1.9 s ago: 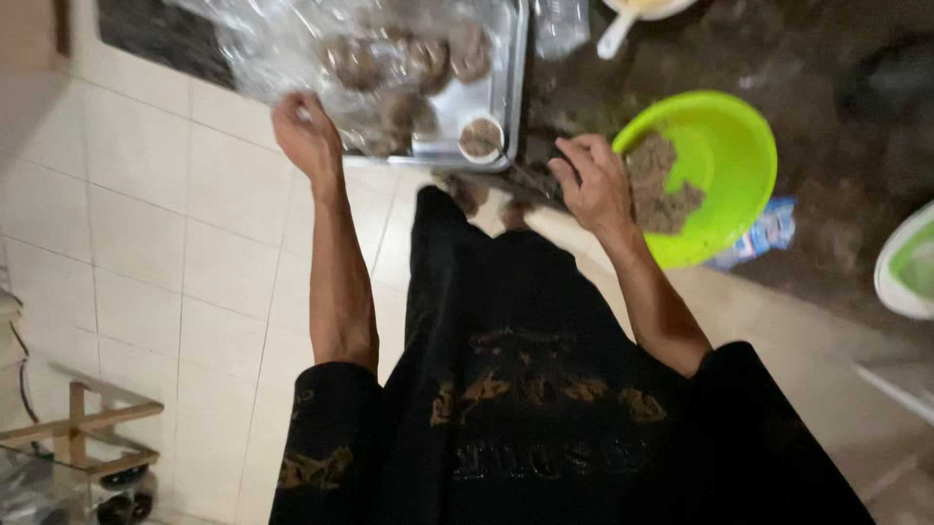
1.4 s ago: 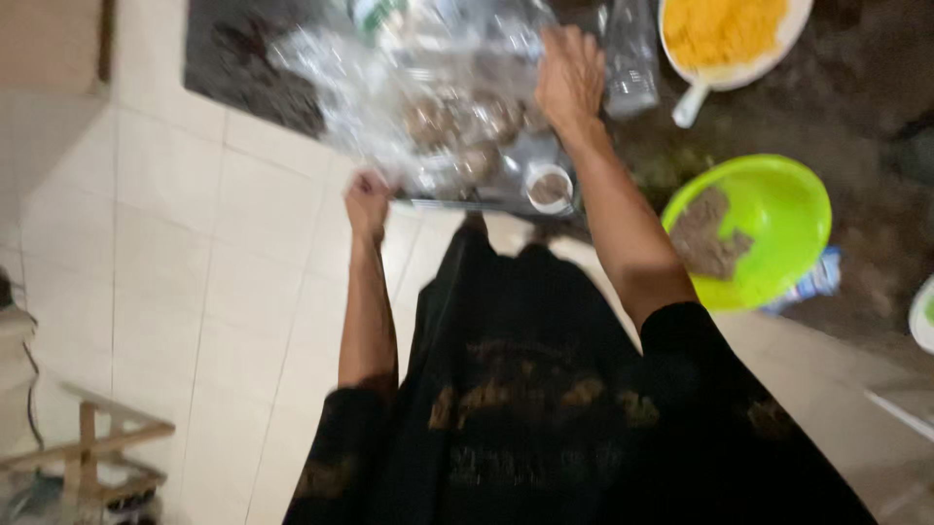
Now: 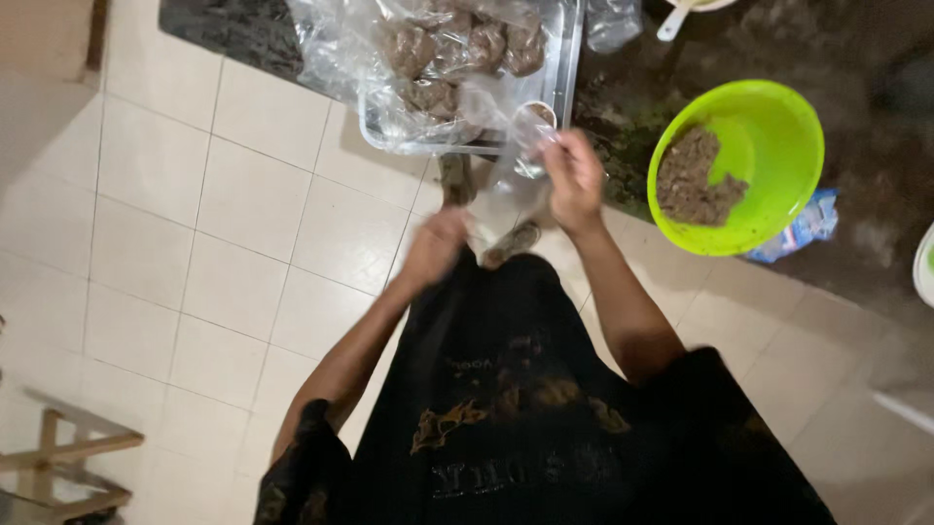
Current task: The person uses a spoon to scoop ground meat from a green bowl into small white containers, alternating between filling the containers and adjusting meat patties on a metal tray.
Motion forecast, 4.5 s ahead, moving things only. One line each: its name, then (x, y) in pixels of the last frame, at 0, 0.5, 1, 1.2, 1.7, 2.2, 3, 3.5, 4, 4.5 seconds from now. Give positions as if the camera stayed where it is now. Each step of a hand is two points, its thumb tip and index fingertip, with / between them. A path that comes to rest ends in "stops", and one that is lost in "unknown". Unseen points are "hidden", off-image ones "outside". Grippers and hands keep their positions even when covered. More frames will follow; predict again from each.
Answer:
small white cup: (536, 118) (536, 118) (536, 118) (536, 118) (536, 118) (536, 118) (577, 204) (571, 203) (554, 220) (554, 220)
metal spoon: hidden (612, 268) (612, 268) (612, 268) (645, 220) (619, 215) (599, 237) (609, 234) (621, 236) (622, 233)
clear plastic bag: (511, 175) (488, 255) (483, 274) (496, 270) (562, 262) (577, 244) (577, 245) (571, 248) (505, 233) (536, 175)
left hand: (463, 213)/(465, 228) (469, 233)/(475, 234) (475, 297)/(465, 292) (491, 284)/(481, 282) (551, 260)/(553, 250) (571, 240)/(564, 220) (565, 230)/(555, 208) (559, 236)/(549, 204) (487, 228)/(480, 234) (523, 175)/(521, 163)
right hand: (551, 147)/(544, 149) (511, 294)/(510, 282) (506, 292)/(514, 292) (526, 297)/(537, 283) (664, 228)/(661, 220) (650, 224)/(638, 203) (606, 220)/(610, 220) (633, 221)/(628, 222) (639, 218)/(637, 221) (632, 222)/(630, 223)

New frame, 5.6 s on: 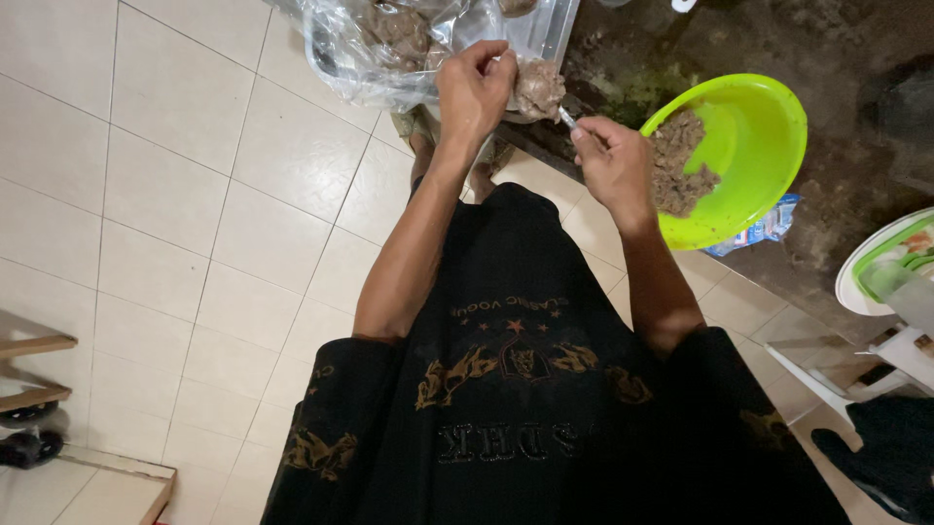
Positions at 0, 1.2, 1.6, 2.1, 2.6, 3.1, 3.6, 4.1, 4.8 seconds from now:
small white cup: (516, 107) (516, 107) (516, 107) (516, 107) (516, 107) (498, 69) (489, 67) outside outside
metal spoon: (565, 115) hidden (606, 60) (534, 82) (553, 76) (528, 81) (549, 87) (568, 91) (515, 87)
clear plastic bag: (522, 80) (503, 68) (432, 25) (411, 42) (411, 42) (411, 42) (411, 42) (423, 33) (388, 16)
left hand: (509, 52)/(505, 45) (481, 47)/(483, 36) outside (425, 107)/(425, 106) (509, 118)/(477, 42) (511, 110)/(485, 34) (506, 112)/(478, 59) (396, 25)/(395, 20) (406, 21)/outside
right hand: (578, 131)/(575, 127) (556, 84)/(567, 77) (615, 97)/(617, 97) (550, 116)/(547, 108) (561, 96)/(560, 85) (552, 110)/(546, 88) (569, 97)/(566, 90) (590, 103)/(588, 93) (539, 106)/(536, 97)

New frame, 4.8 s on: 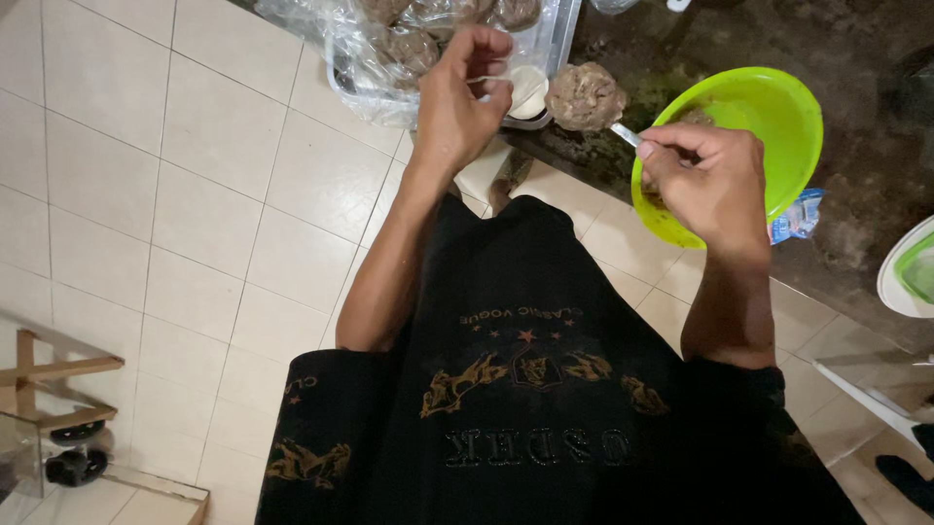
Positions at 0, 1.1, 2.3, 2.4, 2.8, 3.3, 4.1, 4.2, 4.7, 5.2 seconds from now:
metal spoon: (619, 130) (533, 146) (507, 168) (508, 164) (514, 162) (525, 160) (508, 143) (512, 137) (540, 98) (673, 211)
clear plastic bag: (493, 80) (470, 97) (489, 103) (491, 101) (493, 105) (500, 110) (482, 86) (474, 68) (452, 18) (346, 22)
left hand: (508, 82)/(502, 43) (467, 103)/(471, 83) (462, 127)/(470, 98) (466, 130)/(463, 100) (478, 143)/(463, 133) (492, 160)/(489, 155) (489, 100)/(488, 80) (493, 93)/(493, 81) (466, 42)/(476, 46) outside
right hand: (646, 145)/(641, 136) (547, 169)/(545, 161) (514, 193)/(511, 198) (514, 187)/(511, 189) (521, 181)/(522, 185) (537, 178)/(534, 188) (518, 170)/(521, 173) (512, 165)/(519, 163) (575, 147)/(573, 112) (669, 244)/(668, 245)

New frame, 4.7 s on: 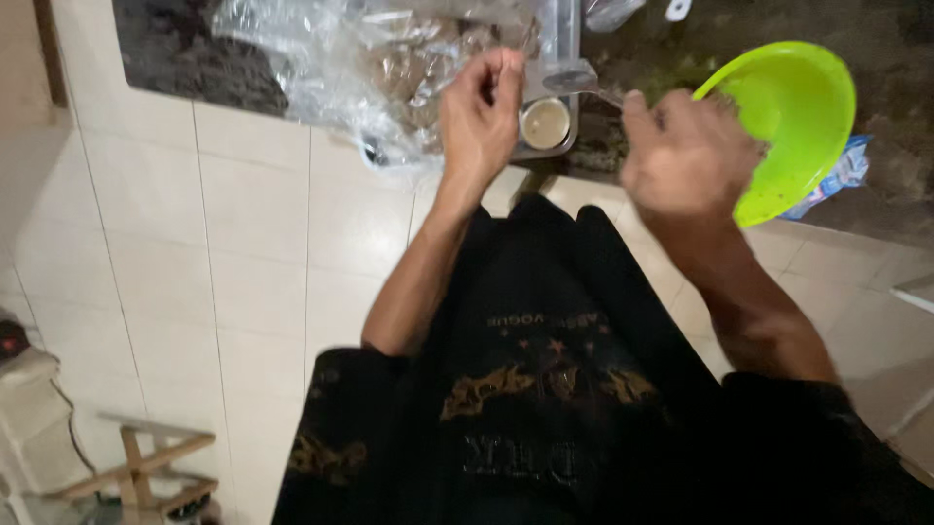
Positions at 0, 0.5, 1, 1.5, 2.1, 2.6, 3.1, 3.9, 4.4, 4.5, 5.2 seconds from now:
small white cup: (544, 124) (544, 124) (544, 124) (538, 65) (542, 67) (563, 85) (692, 147) (828, 72) (818, 81) (782, 101) (798, 74)
metal spoon: (598, 90) (751, 168) (859, 159) (760, 92) (748, 47) (815, 37) (874, 28) outside (883, 4) (831, 27) (931, 4)
clear plastic bag: (489, 44) (388, 77) (362, 37) hidden hidden hidden hidden hidden hidden hidden hidden
left hand: (512, 60)/(519, 62) (306, 41)/(324, 70) (268, 108)/(260, 87) (558, 85)/(497, 44) (555, 78)/(505, 38) (581, 106)/(526, 43) (712, 167)/(653, 109) (842, 101)/(782, 36) (844, 109)/(768, 47) (813, 128)/(727, 77) (825, 99)/(747, 47)
right hand: (645, 127)/(636, 94) (755, 203)/(754, 205) (857, 200)/(851, 194) (780, 106)/(781, 83) (788, 69)/(772, 56) (834, 81)/(835, 76) (920, 36)/(913, 21) outside (921, 26)/(917, 19) (866, 39)/(862, 32) outside

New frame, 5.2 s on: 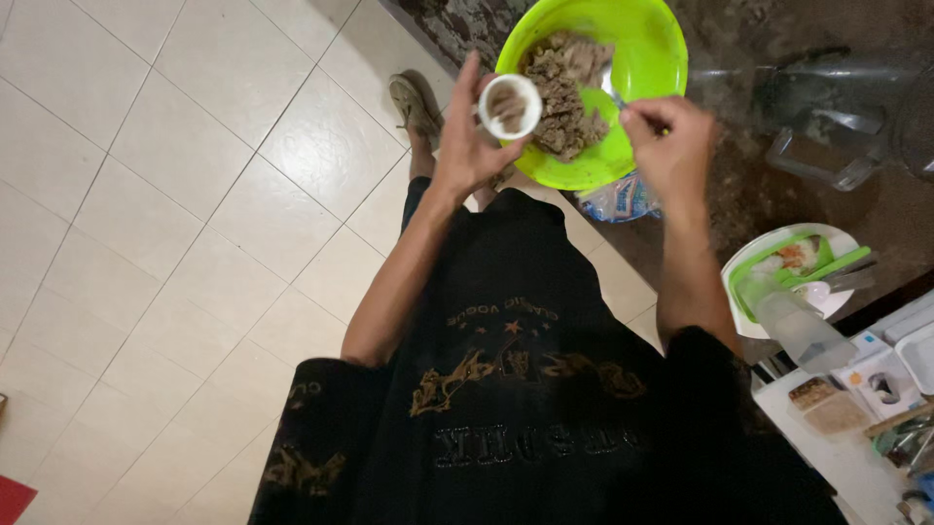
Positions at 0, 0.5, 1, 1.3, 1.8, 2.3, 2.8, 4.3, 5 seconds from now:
small white cup: (509, 106) (502, 125) (430, 139) (465, 137) (610, 127) (609, 146) (603, 150) (515, 133) (514, 121)
metal spoon: (613, 93) (591, 53) (563, 93) (598, 102) (644, 149) (674, 148) (678, 126) (641, 105) (621, 110)
left hand: (527, 142)/(471, 54) (516, 158)/(462, 73) (456, 165)/(382, 103) (490, 163)/(423, 90) (625, 161)/(580, 52) (610, 181)/(596, 68) (592, 185)/(590, 96) (531, 168)/(483, 77) (534, 151)/(476, 72)
right hand: (627, 119)/(628, 109) (617, 79)/(613, 75) (573, 92)/(571, 84) (616, 111)/(617, 103) (651, 186)/(657, 174) (713, 183)/(707, 160) (714, 157)/(718, 148) (675, 116)/(673, 105) (638, 123)/(642, 113)

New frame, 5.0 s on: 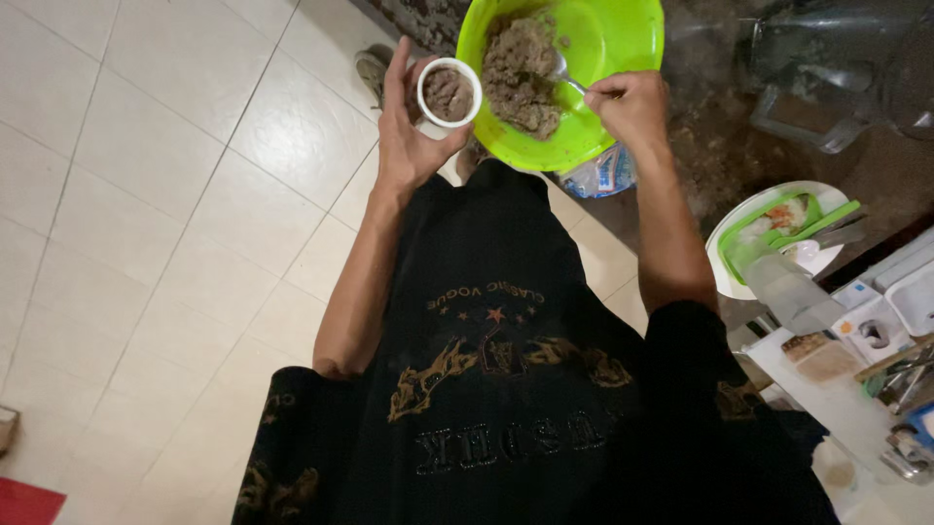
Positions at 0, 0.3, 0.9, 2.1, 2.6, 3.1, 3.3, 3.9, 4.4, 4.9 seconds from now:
small white cup: (448, 93) (513, 91) (534, 103) (461, 72) (455, 78) (443, 78) (441, 77) (517, 64) (590, 94) (587, 114)
metal spoon: (572, 82) (624, 97) (616, 98) (583, 68) (603, 43) (610, 13) (574, 35) (654, 73) (655, 127) (630, 123)
left hand: (471, 126)/(403, 39) (531, 128)/(475, 25) (539, 144)/(505, 29) (481, 112)/(414, 11) (475, 114)/(407, 20) (468, 119)/(395, 21) (464, 115)/(391, 20) (534, 111)/outside (590, 144)/(569, 1) (575, 161)/(575, 15)
right hand: (590, 96)/(594, 85) (640, 129)/(647, 118) (658, 136)/(649, 125) (599, 86)/(601, 78) (626, 71)/(630, 60) (642, 52)/(635, 45) (595, 60)/(591, 58) (658, 124)/(663, 114) (690, 176)/(688, 152) (696, 162)/(680, 143)

